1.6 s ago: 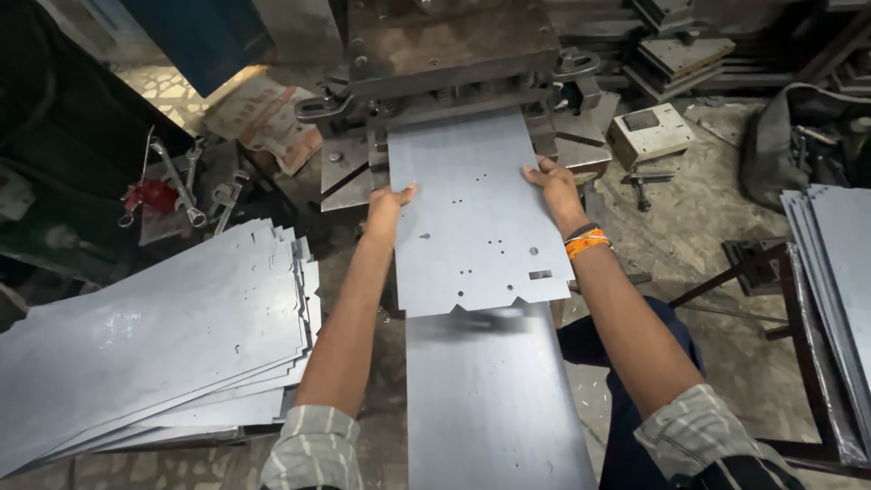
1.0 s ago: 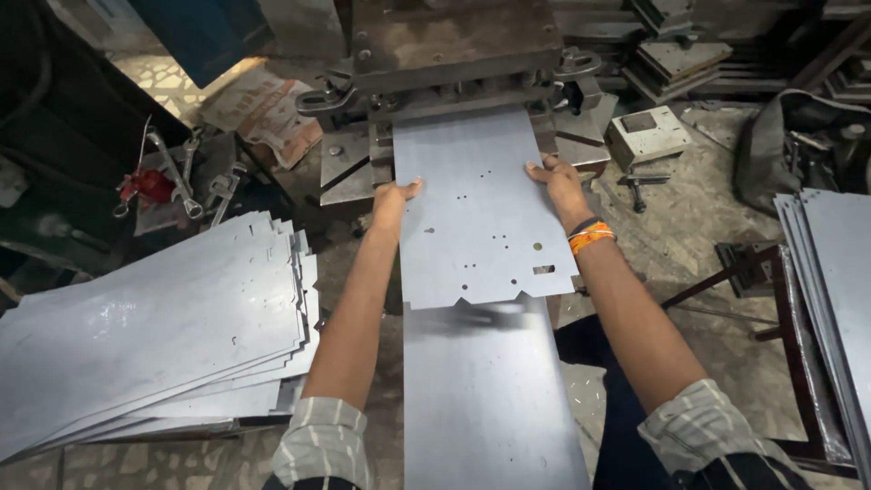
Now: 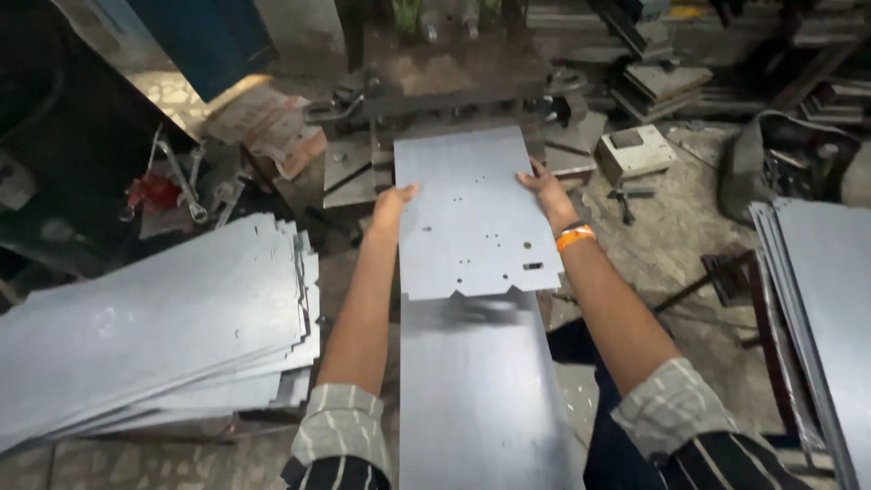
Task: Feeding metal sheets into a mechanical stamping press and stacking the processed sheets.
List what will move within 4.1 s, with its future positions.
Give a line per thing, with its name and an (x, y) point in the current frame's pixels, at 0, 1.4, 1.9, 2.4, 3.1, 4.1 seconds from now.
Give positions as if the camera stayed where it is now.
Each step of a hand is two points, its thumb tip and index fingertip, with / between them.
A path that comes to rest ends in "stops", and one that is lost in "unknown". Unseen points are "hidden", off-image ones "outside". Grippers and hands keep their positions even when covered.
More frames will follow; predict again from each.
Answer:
punched metal sheet: (472, 204) (455, 299) stops
punched metal sheet: (143, 324) (143, 324) (200, 318) (367, 389) (491, 293) (470, 194)
left hand: (414, 189)/(406, 186) (281, 289)/(241, 280) (195, 385)/(191, 410) (290, 426)/(281, 404) (444, 313)/(431, 298) (420, 172)/(413, 162)
right hand: (521, 175)/(530, 161) (349, 302)/(344, 277) (324, 324)/(327, 322) (484, 316)/(460, 341) (559, 289)/(558, 268) (516, 157)/(519, 147)

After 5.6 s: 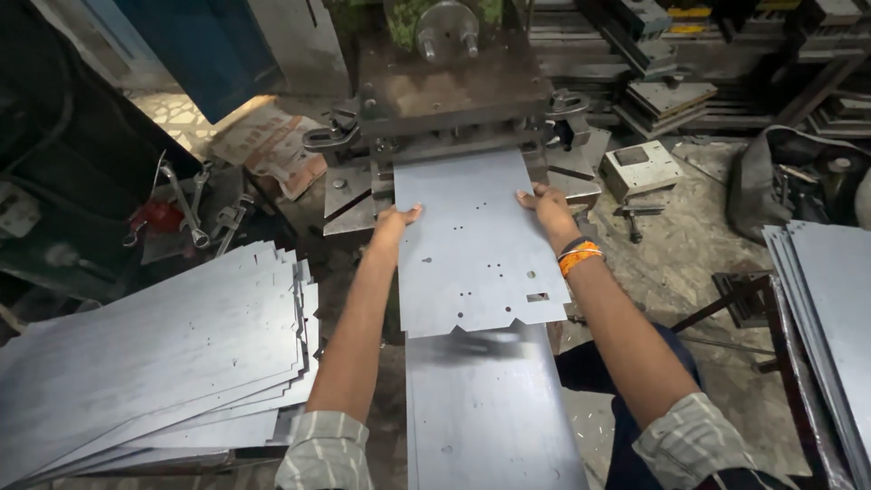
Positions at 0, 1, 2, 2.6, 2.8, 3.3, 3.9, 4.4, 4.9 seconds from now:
punched metal sheet: (475, 234) (481, 383) (461, 344) stops
punched metal sheet: (150, 354) (150, 354) (150, 354) (164, 378) (198, 373) (357, 398) (486, 335) (465, 257) (461, 238)
left hand: (420, 209)/(411, 203) (423, 449)/(413, 414) (250, 327)/(225, 311) (248, 374)/(231, 354) (142, 454)/(140, 480) (274, 440)/(260, 429) (427, 358)/(419, 339) (415, 249)/(402, 233) (409, 217)/(398, 205)
right hand: (513, 197)/(519, 189) (553, 422)/(554, 390) (387, 359)/(384, 351) (298, 378)/(305, 375) (298, 396)/(305, 391) (465, 352)/(443, 370) (563, 367)/(561, 343) (525, 240)/(525, 220) (517, 204)/(517, 191)

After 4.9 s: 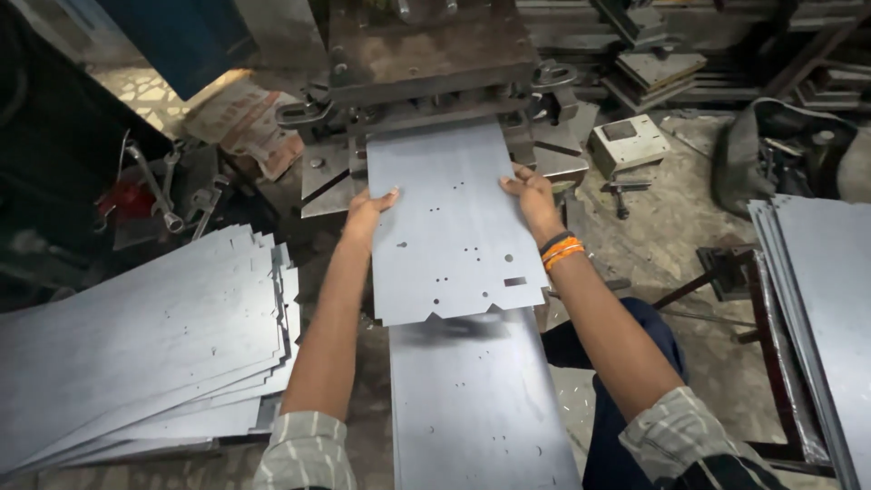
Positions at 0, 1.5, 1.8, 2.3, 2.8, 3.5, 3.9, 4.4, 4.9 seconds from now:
punched metal sheet: (449, 215) (448, 223) (454, 245) (462, 383) (453, 391) (401, 334) stops
punched metal sheet: (129, 340) (129, 340) (129, 340) (129, 340) (129, 340) (129, 340) (150, 339) (306, 363) (465, 363)
left hand: (396, 195)/(384, 183) (396, 200)/(390, 200) (398, 228)/(390, 216) (405, 355)/(401, 346) (410, 360)/(404, 354) (250, 314)/(207, 311) (250, 362)/(214, 358) (278, 416)/(254, 409) (431, 442)/(409, 397)
right hand: (504, 179)/(504, 166) (499, 183)/(501, 170) (506, 214)/(511, 188) (514, 321)/(520, 316) (509, 323)/(519, 327) (316, 316)/(311, 304) (307, 327)/(316, 318) (484, 332)/(466, 362) (542, 387)/(537, 358)

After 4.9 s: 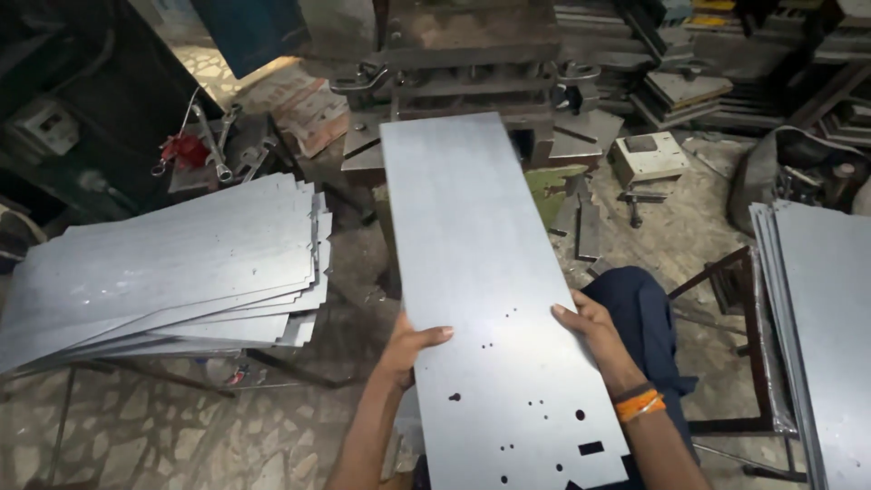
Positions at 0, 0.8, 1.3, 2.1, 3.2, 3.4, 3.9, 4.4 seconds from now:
punched metal sheet: (487, 293) (488, 204) (494, 167) (493, 170) (489, 177) (486, 179) (488, 274) (480, 270)
left hand: (456, 333)/(439, 303) (417, 217)/(418, 209) (442, 157)/(439, 151) (441, 159)/(437, 156) (441, 161)/(435, 157) (439, 161)/(431, 155) (443, 251)/(438, 245) (429, 241)/(420, 227)
right hand: (556, 310)/(553, 290) (557, 195)/(552, 192) (542, 148)/(542, 141) (541, 152)/(542, 147) (537, 154)/(544, 149) (535, 157)/(543, 152) (543, 249)/(548, 237) (528, 241)/(533, 228)

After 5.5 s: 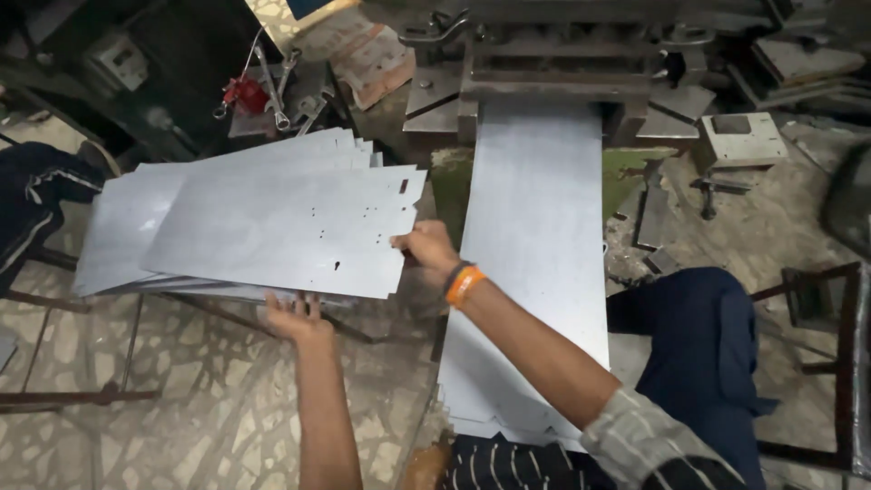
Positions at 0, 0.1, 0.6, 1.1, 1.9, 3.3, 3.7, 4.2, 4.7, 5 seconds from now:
punched metal sheet: (283, 229) (310, 237) (481, 295) (571, 240) (570, 150) (565, 158) (565, 163) (565, 195) (556, 292) (539, 253)
left hand: (264, 287)/(273, 301) (273, 282)/(293, 269) (418, 312)/(409, 297) (492, 239)/(492, 232) (516, 125)/(509, 114) (515, 129)/(507, 131) (516, 131)/(508, 133) (507, 177)/(502, 170) (505, 270)/(499, 258) (471, 225)/(456, 209)
right hand: (394, 239)/(397, 234) (420, 246)/(423, 242) (591, 260)/(567, 259) (649, 264)/(650, 239) (634, 131)/(637, 117) (632, 137)/(636, 132) (628, 136)/(639, 129) (637, 176)/(641, 156) (622, 253)/(626, 256) (603, 224)/(616, 213)

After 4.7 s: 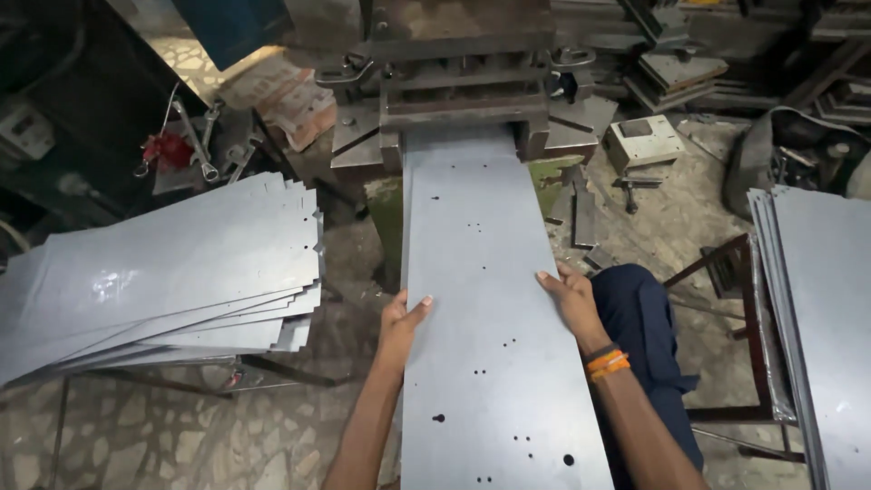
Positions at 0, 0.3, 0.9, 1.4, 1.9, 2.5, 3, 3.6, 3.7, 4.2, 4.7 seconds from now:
punched metal sheet: (490, 313) (470, 278) (486, 327) stops
punched metal sheet: (166, 269) (166, 269) (168, 279) (257, 291) (429, 313) (512, 273) (483, 193) (484, 166) stops
left hand: (431, 302)/(425, 291) (393, 263)/(376, 250) (308, 267)/(277, 258) (229, 330)/(236, 326) (370, 336)/(363, 326) (456, 283)/(460, 273) (432, 188)/(422, 173) (437, 148)/(434, 148) (437, 148)/(432, 148) (433, 154)/(427, 150) (434, 155)/(429, 154)
right hand: (536, 267)/(541, 270) (517, 243)/(529, 230) (342, 266)/(346, 258) (380, 282)/(377, 295) (541, 275)/(509, 283) (586, 278)/(577, 263) (535, 161)/(535, 156) (532, 133)/(533, 126) (531, 136)/(533, 129) stops

